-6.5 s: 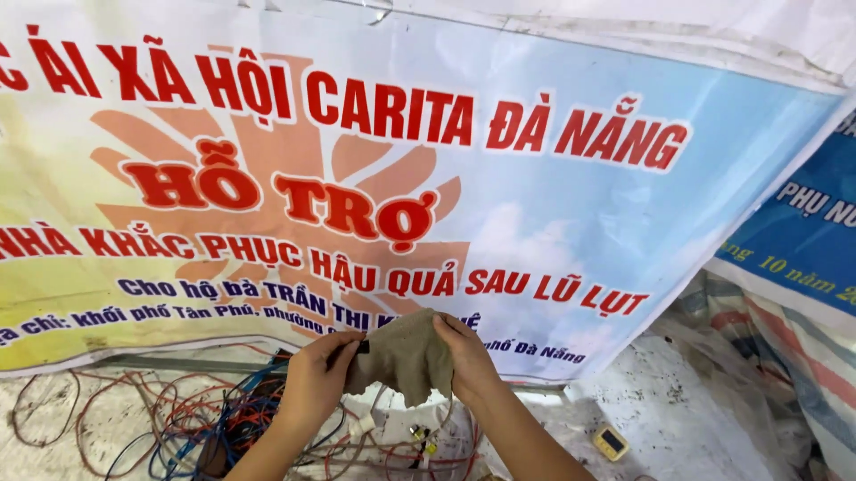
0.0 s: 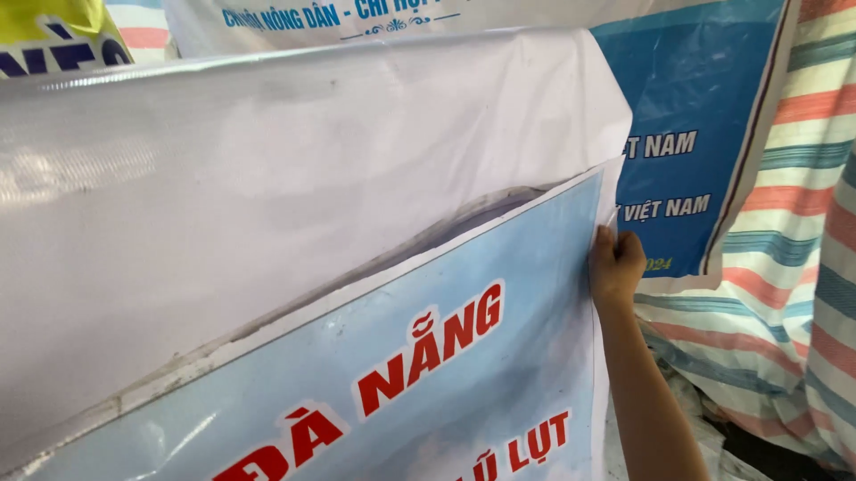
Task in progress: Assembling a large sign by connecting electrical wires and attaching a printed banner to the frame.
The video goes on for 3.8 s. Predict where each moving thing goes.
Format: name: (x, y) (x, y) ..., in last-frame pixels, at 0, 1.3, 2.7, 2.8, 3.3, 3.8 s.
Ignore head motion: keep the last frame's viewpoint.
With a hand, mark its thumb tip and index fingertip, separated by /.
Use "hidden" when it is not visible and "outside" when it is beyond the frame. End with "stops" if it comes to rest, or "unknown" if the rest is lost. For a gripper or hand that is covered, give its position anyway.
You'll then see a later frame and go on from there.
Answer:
printed Carita Đà Nẵng banner with red lettering: (428, 381) outside (349, 396) (349, 388) (380, 362) (378, 352)
right hand: (605, 228)/(605, 251) (610, 229)/(611, 243) (602, 223)/(600, 232) (601, 222)/(600, 231) (599, 213)/(609, 197) (557, 208)/(547, 194)

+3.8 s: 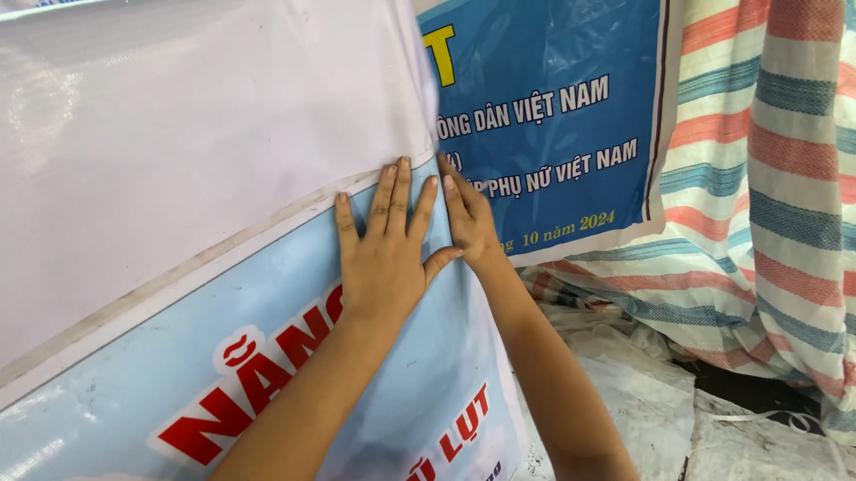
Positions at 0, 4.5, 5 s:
printed Carita Đà Nẵng banner with red lettering: (267, 381) outside outside
left hand: (461, 246)/(434, 175) (391, 268)/(263, 234) (419, 258)/(340, 214)
right hand: (447, 182)/(437, 168) (510, 98)/(506, 105) (498, 99)/(498, 127)

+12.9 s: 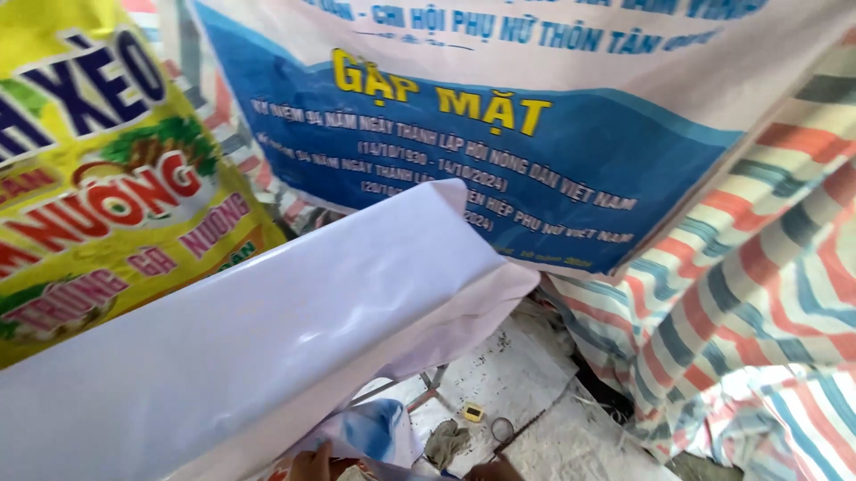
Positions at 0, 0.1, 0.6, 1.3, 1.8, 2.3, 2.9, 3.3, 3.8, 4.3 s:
printed Carita Đà Nẵng banner with red lettering: (364, 441) (364, 433) (395, 389) (411, 368) (431, 355) (375, 371) (397, 370) (402, 369) (403, 369) (385, 378)

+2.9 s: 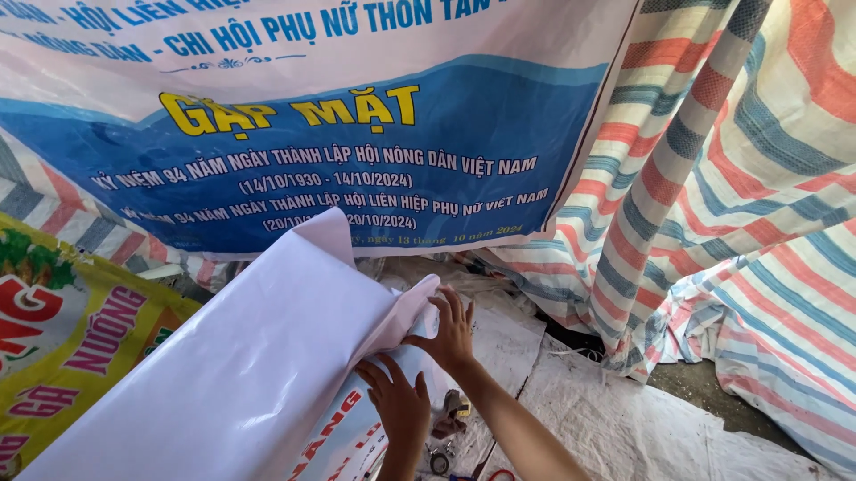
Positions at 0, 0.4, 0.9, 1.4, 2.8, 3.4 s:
printed Carita Đà Nẵng banner with red lettering: (350, 430) (356, 427) (355, 427) (339, 444) (346, 434) outside
left hand: (419, 377)/(382, 357) (418, 374)/(382, 358) (424, 352)/(378, 358) (424, 346)/(372, 358) (334, 454)/(307, 435) (375, 364)/(335, 365)
right hand: (402, 341)/(432, 299) (432, 337)/(427, 315) (437, 341)/(429, 324) (429, 339)/(422, 320) (436, 325)/(445, 324) (434, 323)/(455, 332)

